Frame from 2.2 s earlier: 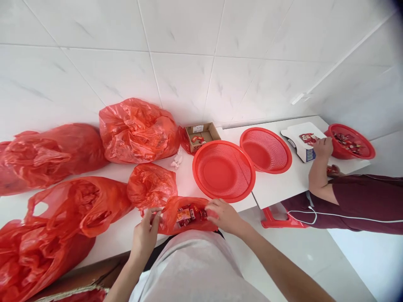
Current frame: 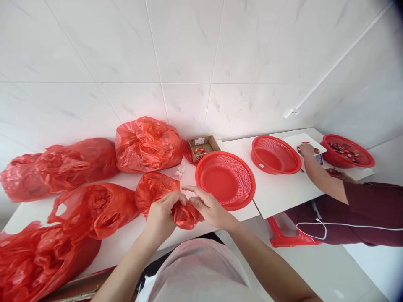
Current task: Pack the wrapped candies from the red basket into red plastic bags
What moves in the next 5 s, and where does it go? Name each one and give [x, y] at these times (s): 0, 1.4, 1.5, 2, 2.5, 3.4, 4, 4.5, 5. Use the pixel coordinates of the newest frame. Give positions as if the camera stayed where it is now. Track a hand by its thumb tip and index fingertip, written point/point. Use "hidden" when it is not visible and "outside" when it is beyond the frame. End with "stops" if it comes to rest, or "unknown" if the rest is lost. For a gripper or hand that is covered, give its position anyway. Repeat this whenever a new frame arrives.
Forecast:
red plastic bag with candies: [186, 215] [201, 234] [198, 229] [187, 207] [183, 227] [180, 213] [130, 275] outside outside
left hand: [179, 210]/[187, 210] [198, 218]/[199, 229] [195, 211]/[196, 225] [189, 217]/[185, 217] [176, 210]/[178, 204] [163, 200]/[166, 198] [85, 251]/[91, 249] unknown
right hand: [190, 198]/[181, 190] [189, 203]/[186, 201] [193, 199]/[188, 189] [199, 211]/[192, 203] [186, 215]/[184, 216] [197, 214]/[194, 217] [120, 267]/[136, 246] [169, 221]/[168, 221] [188, 215]/[189, 218]

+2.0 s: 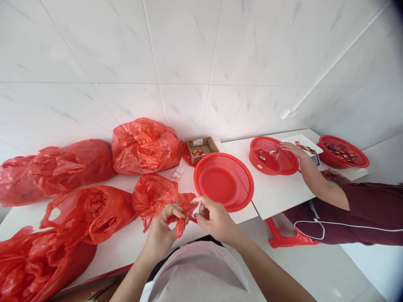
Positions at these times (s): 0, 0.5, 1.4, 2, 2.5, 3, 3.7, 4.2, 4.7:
red plastic bag with candies: [185, 210] [181, 230] [178, 217] [126, 283] outside outside hidden hidden hidden
small red bag of spare bags: [154, 196] [154, 196] [154, 196] [154, 196] [154, 196] [154, 196] [161, 190] [172, 203] [166, 207]
left hand: [187, 220]/[183, 221] [174, 213]/[176, 207] [161, 203]/[163, 201] [77, 259]/[84, 257] unknown
right hand: [197, 214]/[190, 205] [184, 218]/[182, 219] [195, 217]/[192, 220] [115, 274]/[133, 251] [166, 224]/[165, 224] [186, 218]/[187, 220] [210, 213]/[207, 216] [174, 212]/[172, 202] [209, 171]/[208, 175]

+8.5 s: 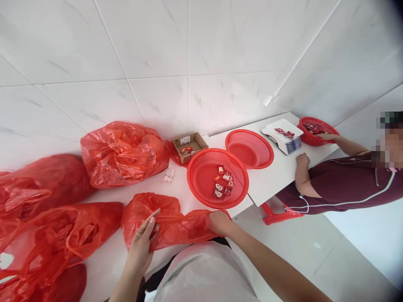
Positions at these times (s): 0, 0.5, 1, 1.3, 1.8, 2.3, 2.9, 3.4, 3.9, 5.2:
red plastic bag: [184, 228] [199, 227] [199, 225] [201, 224] [197, 224] [200, 224] [200, 224] [198, 223] [198, 221] [194, 225]
bunch of wrapped candies: [223, 183] [223, 183] [223, 183] [221, 177] [193, 223] [189, 223] stops
left hand: [157, 219]/[161, 212] [170, 237]/[180, 233] [176, 223]/[173, 212] [176, 222]/[172, 212] [177, 220]/[173, 210] [178, 222]/[172, 211] [177, 219]/[171, 209] [176, 218]/[169, 208] [176, 216]/[170, 206] [168, 223]/[168, 224]
right hand: [208, 226]/[209, 223] [217, 234]/[216, 226] [215, 193]/[213, 187] [213, 189]/[214, 185] [197, 216]/[193, 213] [223, 193]/[225, 178] [217, 195]/[215, 191] [222, 180]/[222, 172] unknown

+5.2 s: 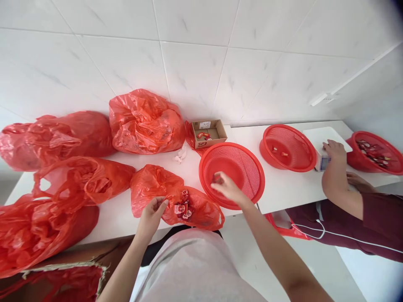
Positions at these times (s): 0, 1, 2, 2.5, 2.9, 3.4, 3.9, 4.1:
red plastic bag: [192, 210] [181, 217] [170, 216] [175, 207] [178, 209] [189, 214] [179, 205] [177, 213]
bunch of wrapped candies: [183, 206] [176, 223] hidden hidden hidden hidden hidden hidden
left hand: [168, 200]/[168, 200] [159, 232]/[166, 202] [161, 211]/[172, 212] [154, 212]/[165, 204] [161, 193]/[176, 187] [186, 194]/[193, 191] [178, 204]/[180, 202] [172, 199]/[175, 194]
right hand: [212, 184]/[212, 179] [206, 210]/[203, 204] [177, 195]/[168, 184] [208, 175]/[206, 184] [202, 167]/[199, 179] [193, 181]/[195, 180] [190, 202]/[182, 190] [182, 204]/[179, 194]

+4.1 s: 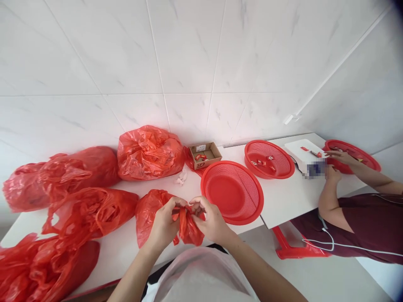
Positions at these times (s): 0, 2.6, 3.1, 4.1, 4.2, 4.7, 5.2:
small red bag of spare bags: [152, 213] [152, 213] [152, 213] [152, 213] [152, 213] [161, 211] [169, 229]
red plastic basket: [269, 159] [269, 159] [269, 159] [256, 164] [243, 177] [232, 187] [231, 187]
bunch of wrapped candies: [263, 163] [263, 163] [263, 163] [252, 160] [237, 171] [236, 190] [235, 189]
left hand: [182, 214]/[185, 209] [25, 271]/[23, 271] [209, 212]/[202, 211] [238, 203]/[239, 200] [218, 213]/[221, 212] [157, 225]/[156, 214] [157, 217]/[160, 221]
right hand: [192, 217]/[188, 207] [224, 206]/[223, 206] [268, 180]/[274, 176] [282, 195]/[280, 192] [269, 207]/[268, 205] [240, 218]/[246, 206] [174, 227]/[166, 227]

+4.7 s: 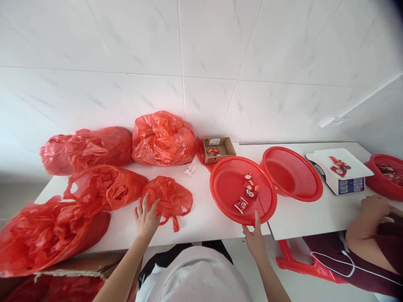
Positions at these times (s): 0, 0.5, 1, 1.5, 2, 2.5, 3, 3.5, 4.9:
red plastic bag: hidden hidden hidden [193, 193] [198, 198] [201, 224] [199, 232] [215, 228] [212, 225]
small red bag of spare bags: [167, 198] [173, 218] [174, 220] [170, 205] [164, 198] stops
bunch of wrapped candies: [247, 193] [246, 193] [246, 193] [246, 193] [246, 193] [246, 193] [246, 193] [246, 193] [206, 216]
left hand: [161, 211]/[162, 200] [162, 204]/[165, 208] [163, 222]/[157, 206] [158, 204]/[161, 194] [195, 210]/[199, 207] [170, 216]/[184, 209] [174, 230]/[185, 218] [186, 226]/[192, 219] [185, 226]/[194, 203]
right hand: [246, 223]/[255, 212] [176, 218]/[169, 215] [181, 224]/[177, 220] [220, 187]/[217, 190] [222, 218]/[226, 226] [236, 230]/[231, 219] [208, 244]/[204, 238] [232, 204]/[229, 199] [207, 226]/[206, 216]

